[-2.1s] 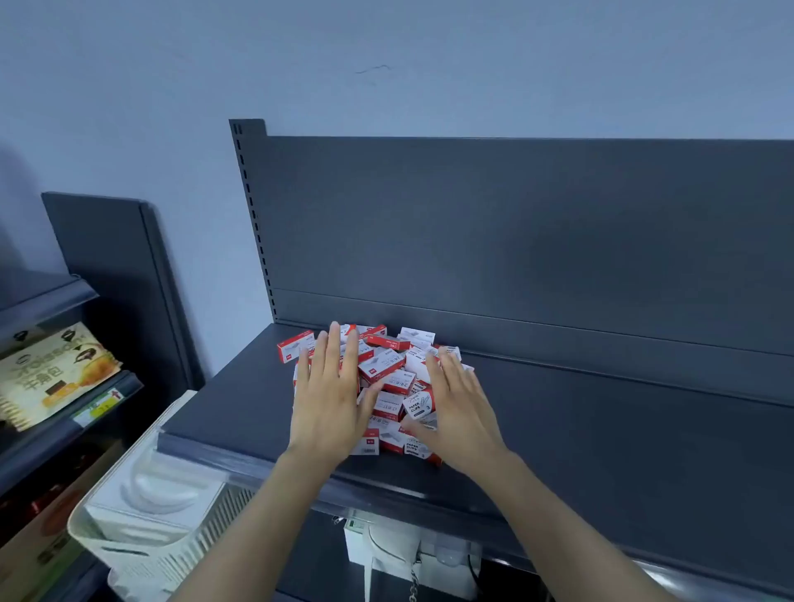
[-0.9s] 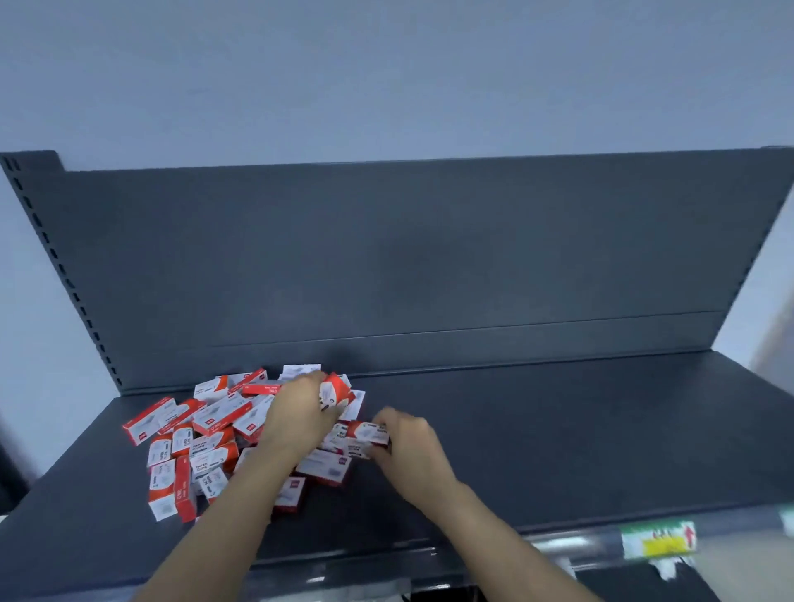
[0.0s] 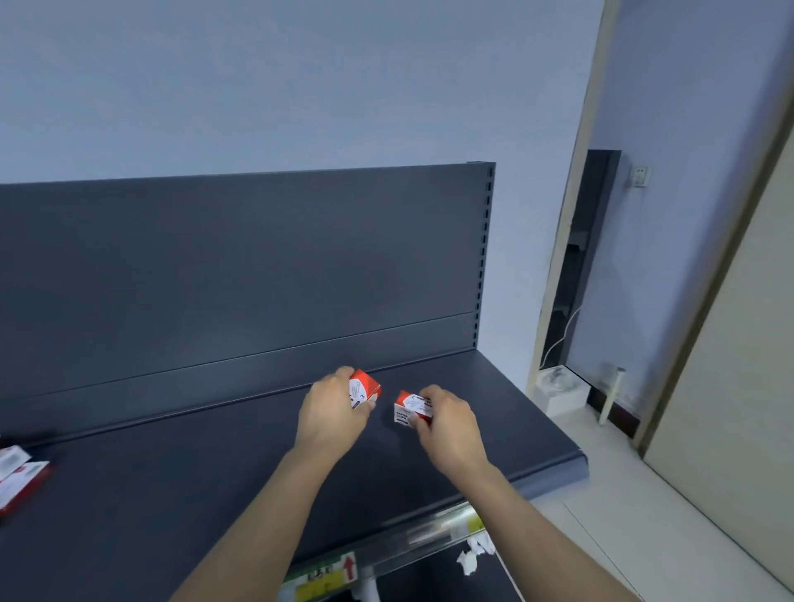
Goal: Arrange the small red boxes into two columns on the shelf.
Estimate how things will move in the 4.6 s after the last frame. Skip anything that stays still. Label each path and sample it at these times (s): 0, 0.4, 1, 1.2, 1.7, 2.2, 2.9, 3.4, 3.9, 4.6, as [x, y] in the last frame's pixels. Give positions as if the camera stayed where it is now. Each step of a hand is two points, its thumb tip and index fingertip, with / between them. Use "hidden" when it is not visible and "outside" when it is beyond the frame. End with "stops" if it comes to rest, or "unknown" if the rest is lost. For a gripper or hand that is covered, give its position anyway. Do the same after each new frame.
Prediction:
red and white paper clip box: [362, 389] [428, 410] [427, 437] stops
red and white paper clip box: [413, 408] [470, 416] hidden hidden hidden hidden hidden hidden hidden [484, 431]
red and white paper clip box: hidden hidden hidden hidden hidden hidden hidden outside outside [248, 399]
red and white paper clip box: hidden hidden hidden hidden hidden hidden hidden outside outside [277, 415]
left hand: [372, 391]/[355, 378] [434, 411]/[418, 398] [429, 403]/[409, 374] [403, 374]/[376, 365] [199, 415]/[158, 404] outside outside outside outside [268, 405]/[254, 373]
right hand: [413, 409]/[421, 393] [472, 415]/[478, 405] [462, 400]/[478, 380] [427, 373]/[447, 343] [245, 389]/[277, 350] outside/[11, 404] outside outside outside [317, 414]/[320, 393]

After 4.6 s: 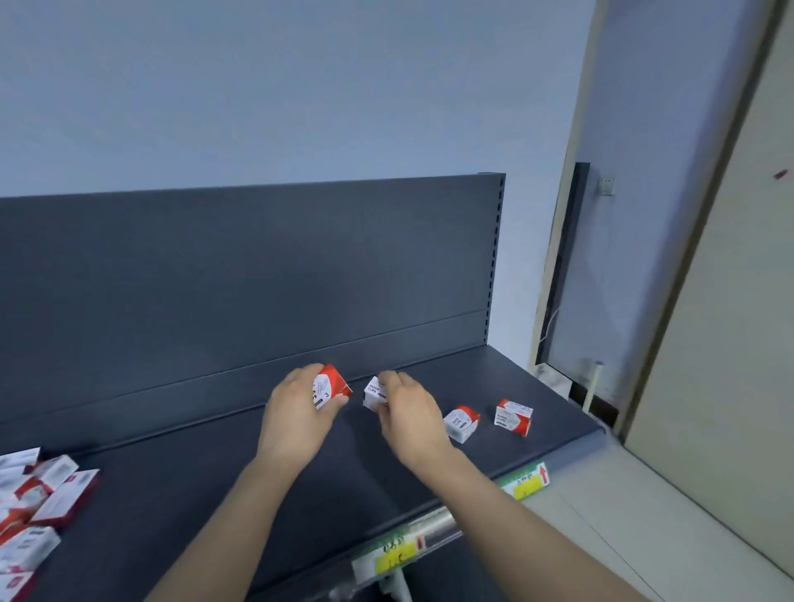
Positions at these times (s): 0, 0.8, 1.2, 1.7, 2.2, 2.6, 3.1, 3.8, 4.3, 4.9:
red and white paper clip box: [329, 386] [493, 439] [493, 449] [468, 447] stops
red and white paper clip box: [375, 393] [497, 430] [496, 425] [515, 433] stops
flat red and white staple box: hidden hidden hidden hidden hidden hidden hidden outside outside [144, 395]
flat red and white staple box: hidden hidden hidden hidden hidden hidden hidden outside outside [159, 449]
left hand: [343, 392]/[323, 365] [504, 450]/[479, 417] [493, 426]/[470, 414] [378, 337]/[338, 319] [179, 369]/[142, 360] outside outside outside outside [147, 400]/[148, 394]
right hand: [385, 399]/[382, 381] [508, 435]/[501, 406] [501, 414]/[497, 399] [385, 336]/[406, 297] [206, 366]/[233, 312] outside/[9, 345] outside outside outside [180, 450]/[196, 439]

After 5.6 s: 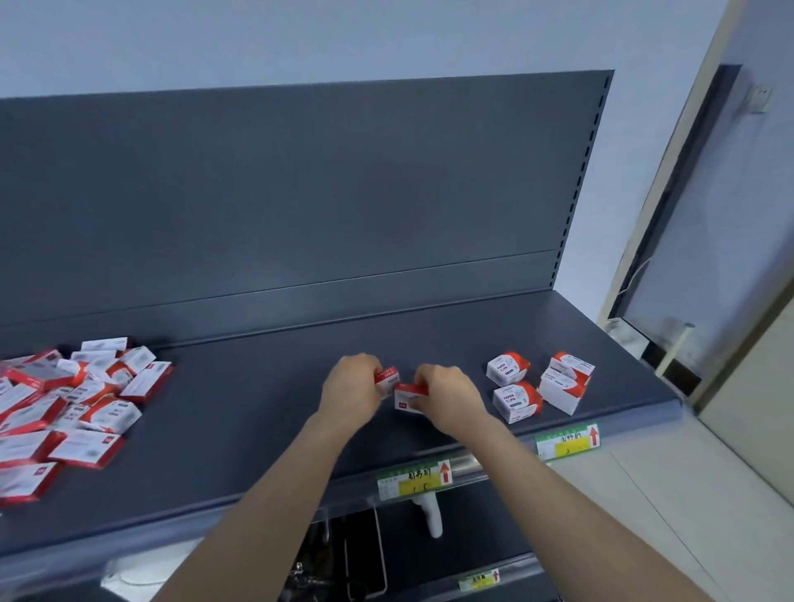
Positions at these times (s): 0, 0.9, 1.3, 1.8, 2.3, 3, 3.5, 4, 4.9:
flat red and white staple box: [387, 380] [372, 414] stops
flat red and white staple box: outside outside outside outside outside outside [18, 391] [293, 349] [387, 385]
flat red and white staple box: [22, 448] [22, 448] [22, 448] [22, 448] outside outside [72, 401] [332, 346] [407, 384]
left hand: [388, 381]/[377, 386] [326, 320]/[298, 302] [176, 329]/[150, 316] outside outside outside [17, 395]/[18, 391] [300, 344]/[292, 348] [389, 377]/[370, 389]
right hand: [414, 395]/[419, 386] [337, 333]/[363, 292] [192, 328]/[221, 275] outside outside/[8, 433] outside/[15, 419] [71, 401]/[90, 391] [341, 346]/[347, 341] [414, 379]/[423, 381]

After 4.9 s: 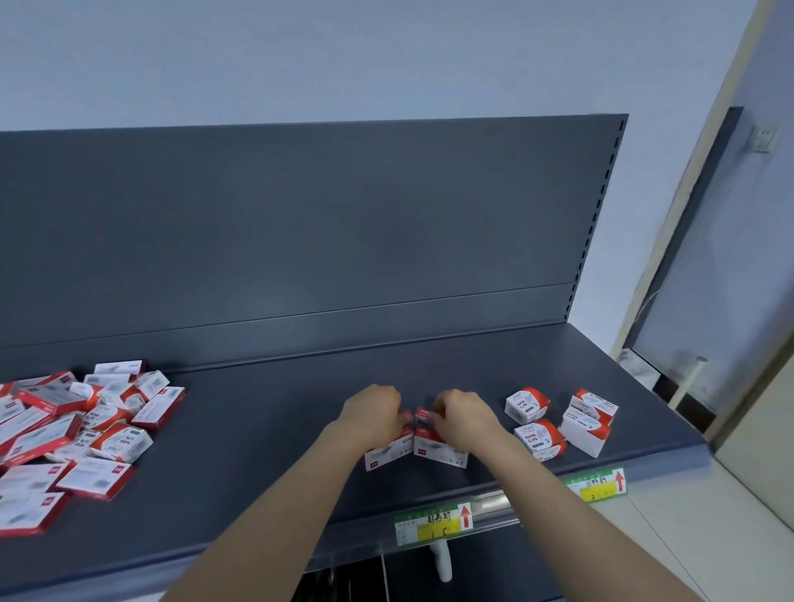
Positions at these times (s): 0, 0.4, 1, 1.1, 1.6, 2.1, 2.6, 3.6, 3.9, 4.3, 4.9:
flat red and white staple box: [404, 420] [385, 426] stops
flat red and white staple box: outside outside outside outside outside outside outside [173, 378] [322, 377] [379, 390] [375, 411]
flat red and white staple box: [27, 513] [27, 513] [27, 513] [25, 513] [13, 514] [0, 514] [5, 525] [211, 419] [363, 384] [427, 388] [427, 396]
left hand: [406, 411]/[386, 423] [340, 337]/[317, 323] [83, 374]/[56, 338] [15, 389]/outside outside outside outside [150, 381]/[150, 388] [301, 382]/[298, 387] [362, 393]/[359, 393] [350, 362]/[329, 358]
right hand: [431, 414]/[440, 415] [369, 334]/[389, 302] [124, 387]/[155, 340] [62, 402]/[97, 353] outside outside/[12, 480] outside/[30, 489] [223, 419]/[227, 412] [377, 384]/[376, 372] [443, 387]/[442, 380] [368, 351]/[383, 328]

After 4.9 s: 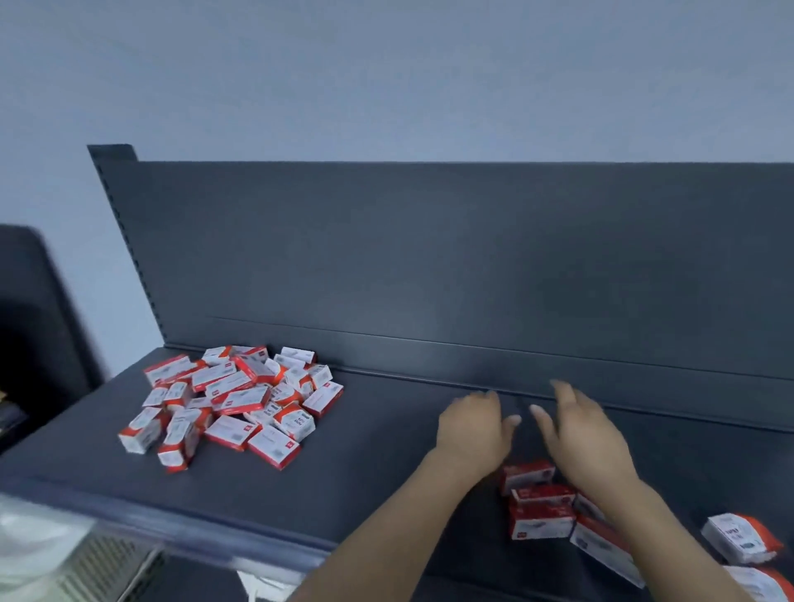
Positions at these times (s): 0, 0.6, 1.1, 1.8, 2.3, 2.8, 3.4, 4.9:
red and white paper clip box: [143, 429] [143, 429] [139, 420] [134, 407] [281, 341] [591, 382] [748, 468] hidden
red and white paper clip box: [179, 441] [179, 441] [179, 441] [167, 435] [300, 366] [626, 419] outside hidden
left hand: [513, 412]/[486, 400] [328, 364]/[306, 336] [167, 365]/[145, 333] [141, 410]/[126, 424] [286, 345]/[268, 352] [591, 383]/[569, 379] [738, 469]/[722, 464] [319, 353]/[295, 317]
right hand: [534, 406]/[551, 384] [346, 368]/[366, 328] [181, 387]/[210, 357] [167, 435]/[188, 405] [305, 370]/[319, 354] [630, 420]/[638, 402] outside [339, 352]/[363, 314]

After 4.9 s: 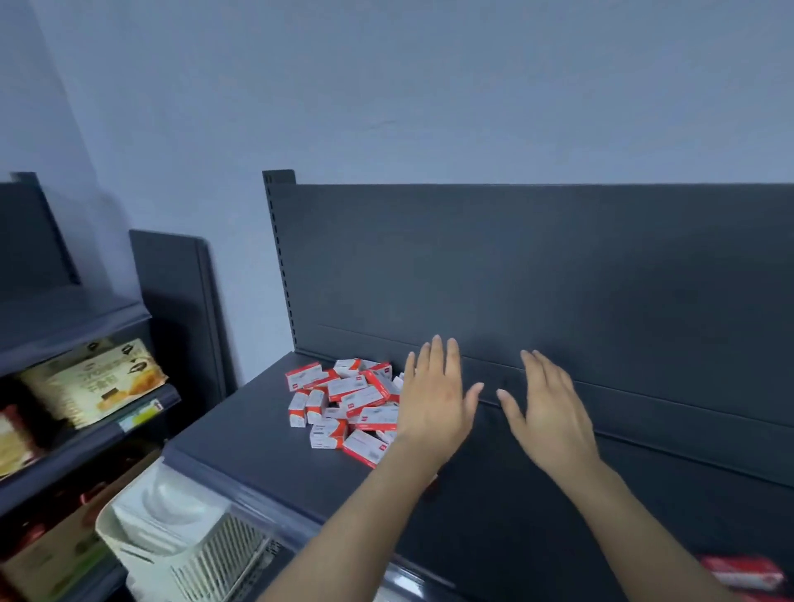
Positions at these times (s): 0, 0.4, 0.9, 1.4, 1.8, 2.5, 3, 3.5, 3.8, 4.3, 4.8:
pair of red and white paper clip boxes: [306, 406] [310, 401] [314, 395] [304, 377] [371, 326] outside outside outside outside hidden hidden
red and white paper clip box: [328, 433] [328, 433] [317, 430] [316, 409] [409, 352] outside outside outside outside outside hidden
left hand: [477, 383]/[449, 342] [322, 370]/[302, 345] [334, 392]/[304, 394] [315, 377]/[288, 389] [390, 325]/[357, 334] outside outside outside outside outside [508, 418]/[478, 392]
right hand: [500, 386]/[524, 347] [329, 392]/[347, 360] [316, 437]/[324, 411] [319, 418]/[326, 394] [406, 362]/[420, 340] outside outside outside outside outside [543, 427]/[563, 391]

